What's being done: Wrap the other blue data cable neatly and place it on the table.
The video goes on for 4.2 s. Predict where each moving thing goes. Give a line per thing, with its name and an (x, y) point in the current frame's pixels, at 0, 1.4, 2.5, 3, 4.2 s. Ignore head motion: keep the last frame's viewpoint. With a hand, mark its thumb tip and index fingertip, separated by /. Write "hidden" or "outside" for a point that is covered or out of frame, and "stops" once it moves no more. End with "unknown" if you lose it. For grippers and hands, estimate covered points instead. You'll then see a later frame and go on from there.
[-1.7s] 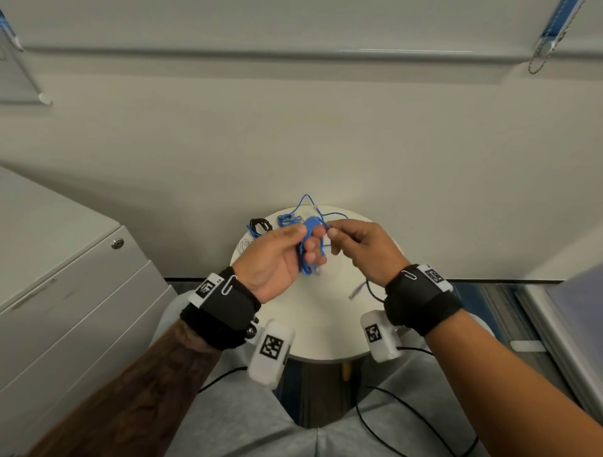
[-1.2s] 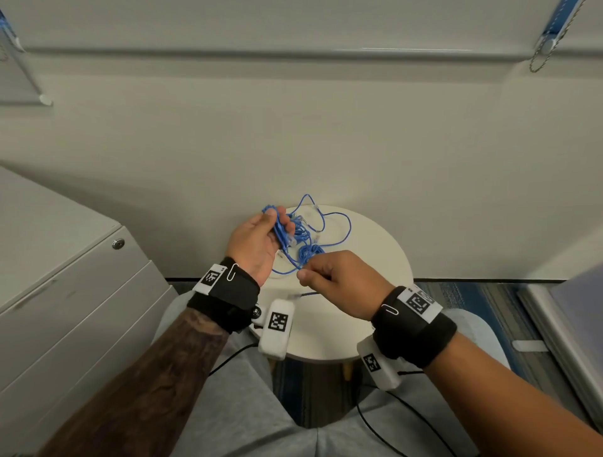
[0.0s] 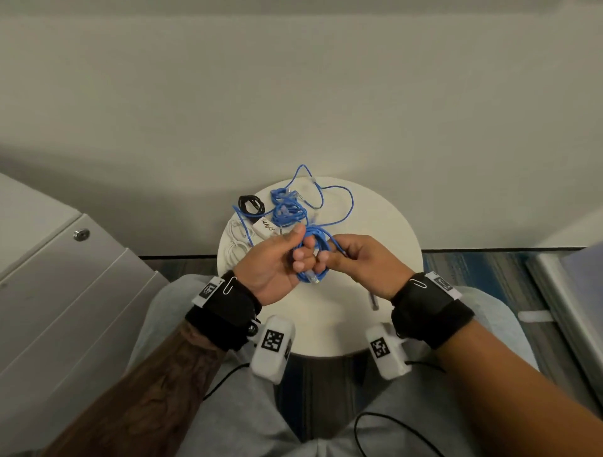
blue data cable: (317, 251) (308, 255) (316, 269) (320, 264) (333, 295)
left hand: (301, 225)/(311, 243) (293, 235)/(298, 240) (310, 247)/(315, 249) (306, 251)/(317, 245) (330, 270)/(340, 279)
right hand: (320, 257)/(318, 266) (313, 249)/(319, 262) (319, 240)/(320, 226) (305, 251)/(310, 246) (370, 213)/(365, 218)

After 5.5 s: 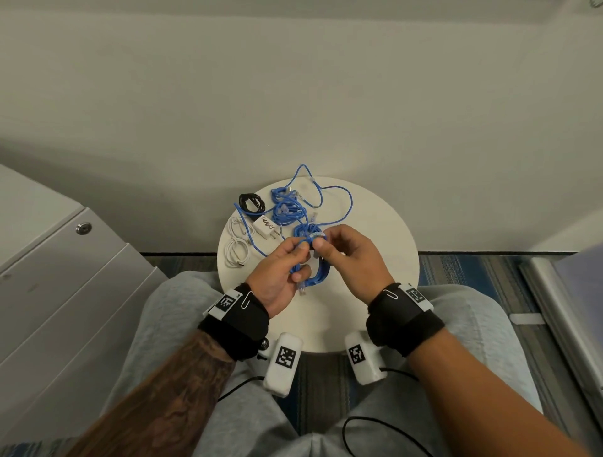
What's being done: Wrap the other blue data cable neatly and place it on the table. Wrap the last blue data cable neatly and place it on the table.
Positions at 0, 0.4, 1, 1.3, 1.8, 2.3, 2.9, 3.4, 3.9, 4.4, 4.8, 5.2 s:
blue data cable: (316, 266) (320, 268) (317, 266) (312, 273) (315, 281) (317, 278) (319, 269) (314, 266) (316, 265) (317, 258) (318, 264) (337, 241)
left hand: (305, 245)/(314, 241) (321, 258)/(325, 238) (317, 255)/(319, 239) (315, 251)/(317, 246) (324, 258)/(325, 258) (320, 252)/(327, 263) (323, 251)/(326, 248) (311, 248)/(320, 243) (312, 250)/(321, 234) (314, 244)/(313, 243) (315, 245)/(319, 248) (314, 244)/(312, 234)
right hand: (316, 239)/(320, 244) (323, 237)/(325, 242) (323, 243)/(320, 238) (320, 243)/(316, 242) (329, 242)/(327, 246) (333, 229)/(332, 232) (346, 221)/(345, 223) (321, 241)/(318, 258) (315, 254)/(308, 263) (316, 262)/(316, 250) (326, 243)/(317, 246) (345, 237)/(344, 232)

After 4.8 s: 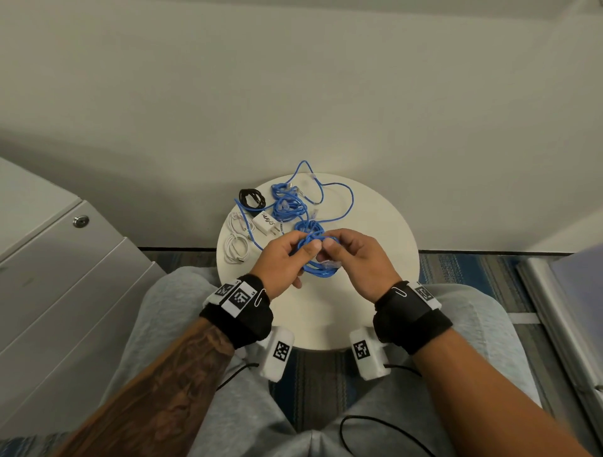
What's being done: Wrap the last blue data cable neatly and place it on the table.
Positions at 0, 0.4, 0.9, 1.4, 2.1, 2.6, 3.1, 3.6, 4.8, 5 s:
blue data cable: (319, 261) (339, 238) (354, 229) (345, 231) stops
blue data cable: (322, 186) (322, 186) (323, 185) (315, 183) (348, 100) (314, 133) (454, 62) (376, 139) (344, 183) (341, 276)
left hand: (316, 241)/(321, 244) (316, 240)/(314, 230) (287, 195)/(300, 185) (304, 176)/(310, 174) (283, 125)/(284, 133) (353, 16)/(364, 29) (305, 221)/(320, 198) (311, 177)/(317, 179) (257, 225)/(259, 227) (252, 201)/(257, 212)
right hand: (328, 240)/(318, 242) (346, 234)/(346, 229) (355, 218)/(364, 226) (336, 179)/(340, 170) (437, 61)/(440, 86) (317, 140)/(323, 125) (428, 30)/(398, 92) (369, 130)/(364, 165) (371, 199)/(369, 191) (339, 263)/(341, 226)

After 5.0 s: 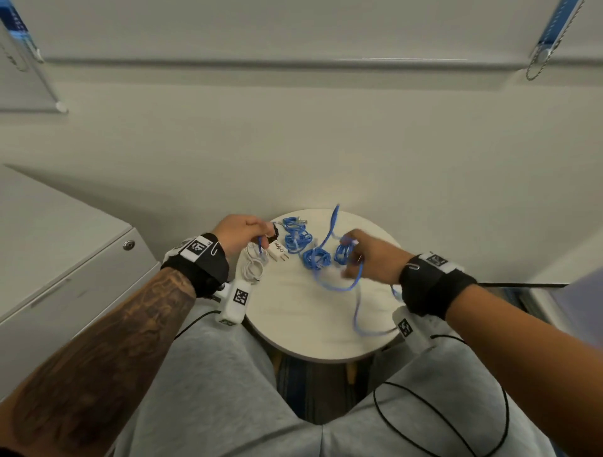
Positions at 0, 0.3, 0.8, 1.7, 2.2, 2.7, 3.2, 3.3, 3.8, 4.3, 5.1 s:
blue data cable: (344, 287) (287, 300) (320, 293) (306, 243) (323, 250) (301, 237) (318, 251) (317, 251) (317, 249) (298, 238) (319, 246)
left hand: (269, 226)/(273, 235) (284, 223)/(287, 235) (306, 228)/(307, 237) (304, 230)/(312, 224) (322, 240)/(336, 249) (294, 218)/(303, 214) (317, 241)/(331, 245) (317, 243)/(333, 245) (319, 242)/(334, 245) (293, 222)/(305, 218) (318, 233)/(333, 235)
right hand: (341, 276)/(342, 246) (338, 322)/(327, 274) (325, 213)/(326, 220) (305, 260)/(315, 272) (331, 233)/(335, 233) (312, 266)/(316, 281) (332, 235)/(334, 230) (331, 235)/(332, 230) (331, 226)/(325, 226) (310, 268)/(315, 281) (332, 223)/(331, 228)

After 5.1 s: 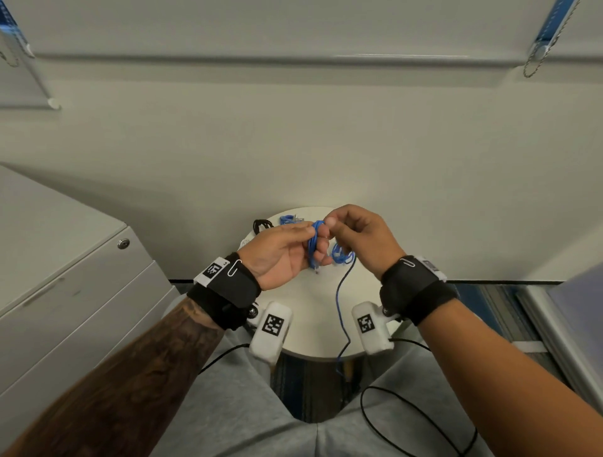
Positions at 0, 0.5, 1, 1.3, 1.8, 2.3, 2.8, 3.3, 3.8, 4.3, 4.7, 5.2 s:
blue data cable: (314, 244) (290, 233) (311, 251) (309, 242) (292, 237) (317, 251) (312, 248) (290, 234) (310, 260) (307, 244) (284, 237) (307, 265)
left hand: (313, 231)/(328, 234) (282, 214)/(292, 212) (307, 244)/(323, 248) (310, 230)/(326, 229) (283, 219)/(296, 217) (313, 235)/(331, 241) (319, 232)/(332, 238) (278, 213)/(292, 211) (308, 240)/(325, 252) (301, 223)/(318, 222) (271, 218)/(287, 218) (311, 249)/(317, 266)
right hand: (328, 222)/(326, 226) (304, 262)/(297, 275) (321, 226)/(320, 226) (325, 223)/(315, 228) (302, 272)/(314, 288) (325, 238)/(328, 230) (328, 224)/(324, 222) (305, 260)/(302, 272) (315, 248)/(321, 250) (326, 237)/(314, 240) (300, 272)/(302, 286) (321, 266)/(317, 272)

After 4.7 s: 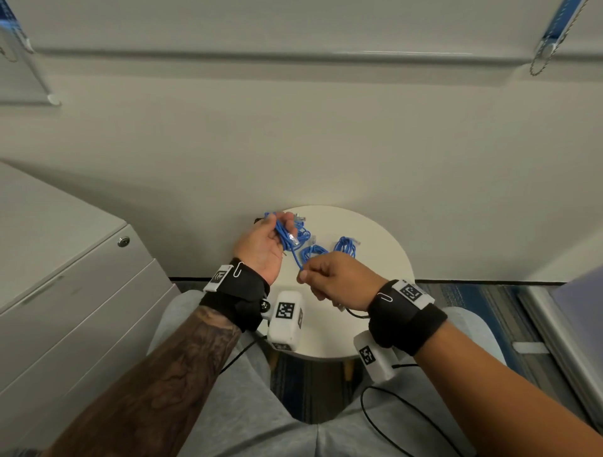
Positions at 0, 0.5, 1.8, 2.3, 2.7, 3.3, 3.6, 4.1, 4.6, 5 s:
blue data cable: (285, 236) (309, 265) (297, 247) (310, 246) (311, 255) (296, 248) (299, 250) (314, 258) (308, 258) (313, 254)
left hand: (272, 217)/(288, 217) (312, 249)/(319, 266) (289, 223)/(283, 239) (301, 224)/(304, 241) (303, 235)/(307, 248) (282, 227)/(275, 240) (285, 226)/(280, 242) (301, 231)/(314, 247) (294, 231)/(310, 240) (299, 233)/(317, 244)
right hand: (302, 272)/(303, 286) (323, 266)/(319, 272) (332, 237)/(322, 240) (310, 249)/(314, 266) (315, 254)/(325, 269) (323, 257)/(319, 265) (338, 238)/(329, 237) (320, 244)/(312, 236) (317, 245)/(314, 236) (306, 246)/(313, 248)

